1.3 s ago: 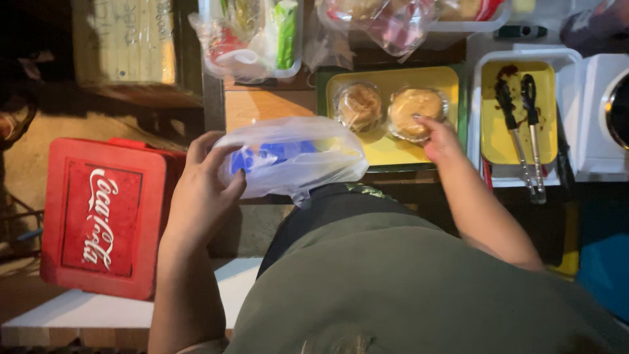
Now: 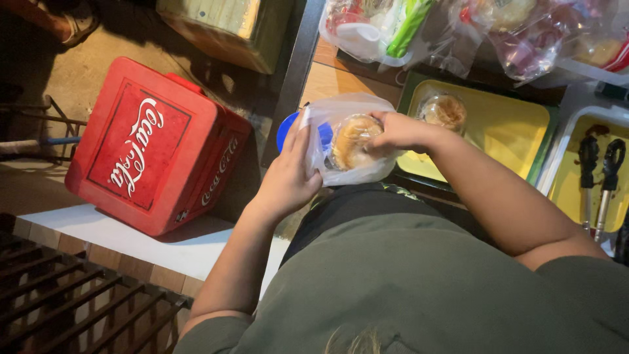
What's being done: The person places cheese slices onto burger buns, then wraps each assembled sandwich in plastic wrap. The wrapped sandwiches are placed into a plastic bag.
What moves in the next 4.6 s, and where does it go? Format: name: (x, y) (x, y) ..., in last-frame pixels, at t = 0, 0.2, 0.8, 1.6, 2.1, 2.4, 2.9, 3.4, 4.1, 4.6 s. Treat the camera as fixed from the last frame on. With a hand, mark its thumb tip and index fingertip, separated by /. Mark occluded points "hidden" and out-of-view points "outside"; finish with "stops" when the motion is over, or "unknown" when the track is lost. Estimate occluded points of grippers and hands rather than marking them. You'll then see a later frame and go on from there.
pale plastic-wrapped bun sandwich: (357, 143) (362, 138) (377, 127) (377, 127) (377, 127) (377, 127) hidden hidden hidden hidden
browned plastic-wrapped bun sandwich: (442, 112) (442, 112) (435, 111) (448, 113) (351, 141) (332, 130) (331, 122) (341, 129) (343, 129) (333, 120)
translucent white plastic bag: (346, 140) (353, 140) (360, 139) (368, 134) (367, 135) (360, 137) (363, 134) (361, 129) (364, 131) (355, 128)
left hand: (315, 174)/(306, 117) (316, 178)/(305, 120) (318, 177)/(310, 127) (323, 173)/(312, 132) (320, 171)/(310, 115) (316, 172)/(304, 111) (318, 160)/(303, 105) (321, 157)/(303, 99) (317, 159)/(300, 104) (305, 147)/(286, 90)
right hand: (368, 150)/(357, 123) (371, 144)/(369, 109) (426, 119)/(435, 96) (455, 114)/(455, 105) (363, 156)/(357, 111) (325, 147)/(324, 105) (326, 138)/(325, 96) (344, 159)/(323, 110) (364, 145)/(325, 112) (353, 135)/(322, 109)

